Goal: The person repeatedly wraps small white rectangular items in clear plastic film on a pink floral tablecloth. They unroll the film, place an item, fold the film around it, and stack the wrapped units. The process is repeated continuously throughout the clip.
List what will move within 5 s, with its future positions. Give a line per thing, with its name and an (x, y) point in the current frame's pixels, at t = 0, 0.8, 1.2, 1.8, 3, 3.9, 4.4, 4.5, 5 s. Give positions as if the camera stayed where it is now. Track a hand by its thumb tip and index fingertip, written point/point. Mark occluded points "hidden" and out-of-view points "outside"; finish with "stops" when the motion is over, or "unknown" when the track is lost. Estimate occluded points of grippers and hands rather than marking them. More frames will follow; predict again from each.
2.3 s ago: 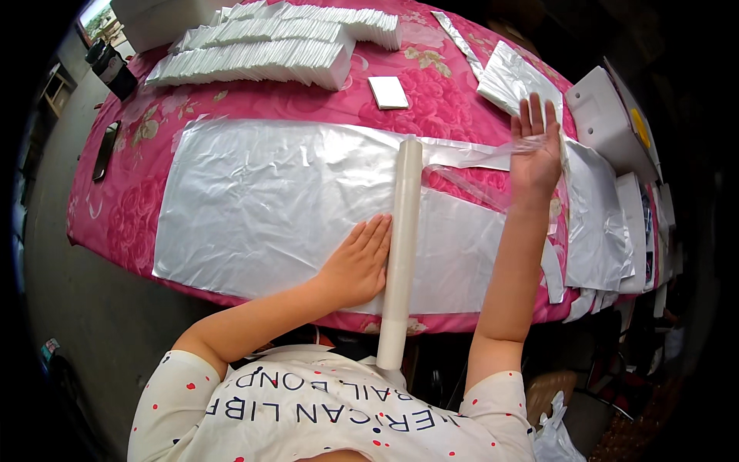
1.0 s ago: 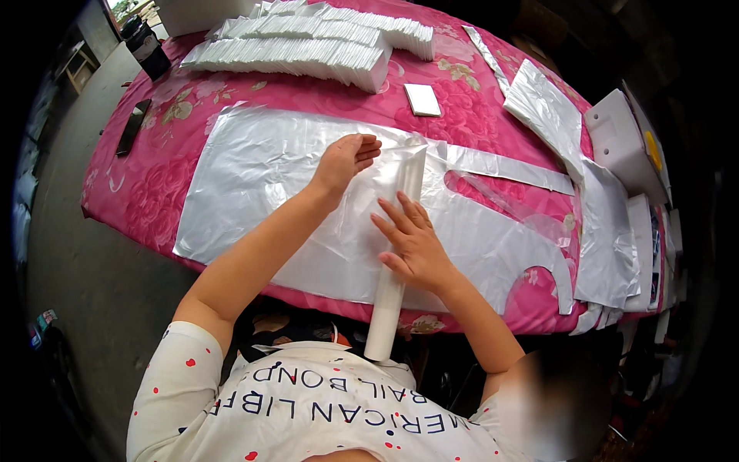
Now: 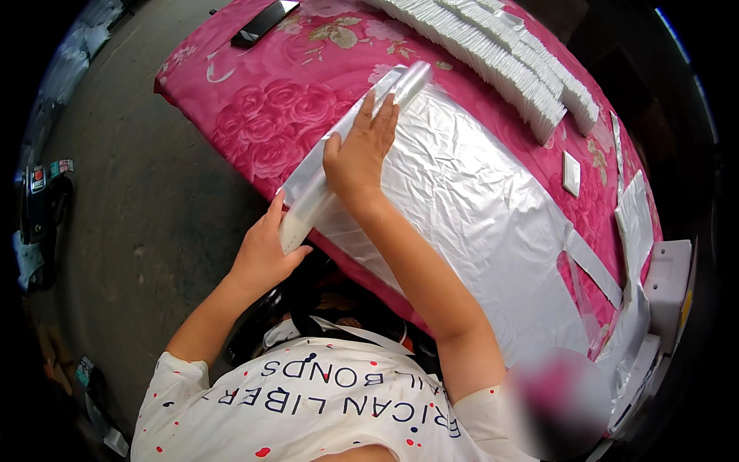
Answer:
cream plastic rolling tube: (346, 156) (457, 208) (450, 220) (390, 271) (381, 321) (484, 287) (484, 287) (484, 287) (531, 277)
thin translucent plastic apron: (352, 144) (493, 208) (503, 214) (466, 269) (518, 268) (549, 265) (550, 270) (549, 277) (549, 277)
left hand: (308, 247)/(287, 198) (413, 315)/(424, 284) (412, 265)/(410, 263) (362, 306)/(359, 310) (305, 322)/(321, 300) (436, 357)/(470, 311) (435, 359)/(471, 319) (430, 357)/(470, 322) (427, 347)/(466, 314)
right hand: (337, 133)/(379, 93) (484, 185)/(469, 160) (462, 201)/(460, 191) (520, 220)/(509, 217) (588, 246)/(584, 246) outside outside outside (530, 301)/(550, 280)

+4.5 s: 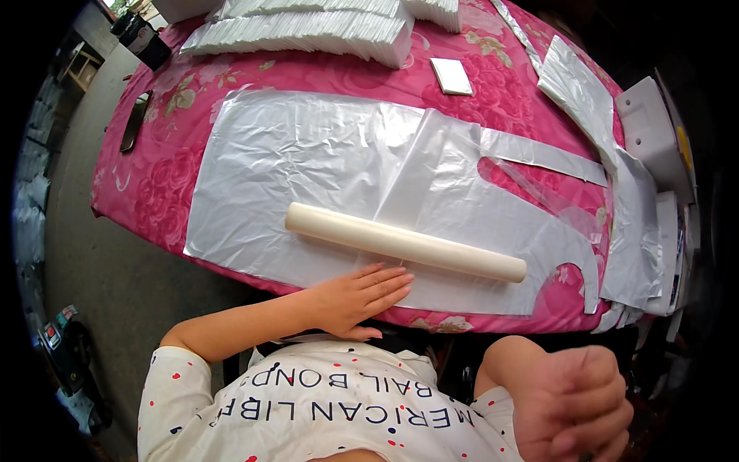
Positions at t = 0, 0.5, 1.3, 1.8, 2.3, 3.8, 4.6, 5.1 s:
cream plastic rolling tube: (405, 244) (462, 206) (423, 134) (420, 140) stops
thin translucent plastic apron: (403, 199) (403, 199) (403, 199) (386, 272) (397, 258) (393, 239) (395, 207) (397, 206)
left hand: (381, 337)/(406, 285) (376, 328)/(400, 278) (378, 320)/(411, 294) (363, 318)/(387, 305) (380, 258)/(392, 221) (370, 282)/(392, 264) (380, 217)/(362, 175) (413, 253)/(404, 189)
right hand: outside/(579, 456) (475, 231)/(483, 199) (435, 150)/(429, 121) (416, 277)/(391, 254) (420, 245)/(414, 233) (413, 263)/(403, 249) (415, 217)/(416, 229) (415, 213)/(417, 227)

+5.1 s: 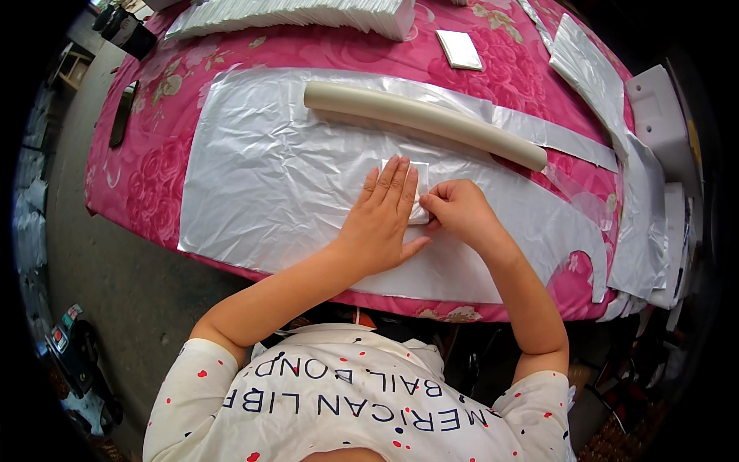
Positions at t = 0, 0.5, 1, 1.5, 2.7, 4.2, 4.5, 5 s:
cream plastic rolling tube: (430, 119) (430, 119) (430, 119) (430, 119) (448, 223) (470, 241) (474, 242) (481, 241)
thin translucent plastic apron: (406, 193) (403, 193) (316, 275) (416, 89) (467, 49) stops
thin translucent plastic apron: (335, 185) (335, 185) (335, 185) (335, 185) (335, 185) (436, 196) (444, 200) (389, 191)
left hand: (420, 239)/(411, 171) (413, 244)/(390, 169) (301, 302)/(313, 300) (293, 277)/(297, 256) (427, 255)/(443, 193) (459, 273)/(475, 217) (468, 272)/(485, 216) (348, 224)/(349, 229)
right hand: (423, 196)/(425, 210) (421, 216)/(435, 180) (285, 297)/(284, 239) (424, 85)/(425, 89) (460, 267)/(468, 232) (608, 227)/(610, 233) (630, 255)/(632, 260) (392, 353)/(403, 329)

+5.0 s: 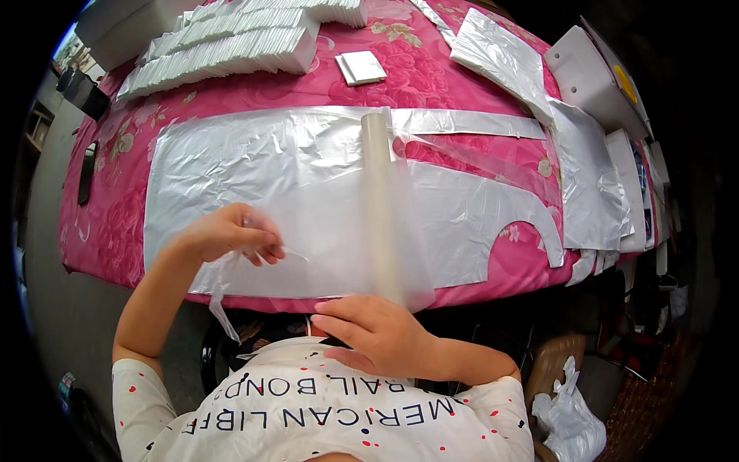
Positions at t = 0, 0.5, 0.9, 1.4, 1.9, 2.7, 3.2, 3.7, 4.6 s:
cream plastic rolling tube: (383, 225) (370, 231) (375, 235) (374, 236) (374, 236) (380, 240) (380, 236) (266, 233) (179, 211)
thin translucent plastic apron: (312, 208) (282, 208) (262, 208) (277, 198) (269, 201) (228, 192) (253, 200) (206, 209) (143, 208)
left hand: (272, 239)/(276, 244) (162, 209)/(167, 200) (343, 252)/(352, 212) (359, 255)/(359, 210) (358, 257)/(357, 214) (338, 222)/(344, 188) (329, 117)/(355, 128) (129, 206)/(146, 188) (198, 322)/(184, 291)
right hand: (327, 345)/(327, 318) (363, 323)/(380, 317) (366, 325)/(383, 318) (376, 208)/(381, 223) (470, 78)/(451, 67) (297, 211)/(292, 165) (380, 247)/(378, 204) (208, 332)/(190, 305) (147, 230)/(161, 175)

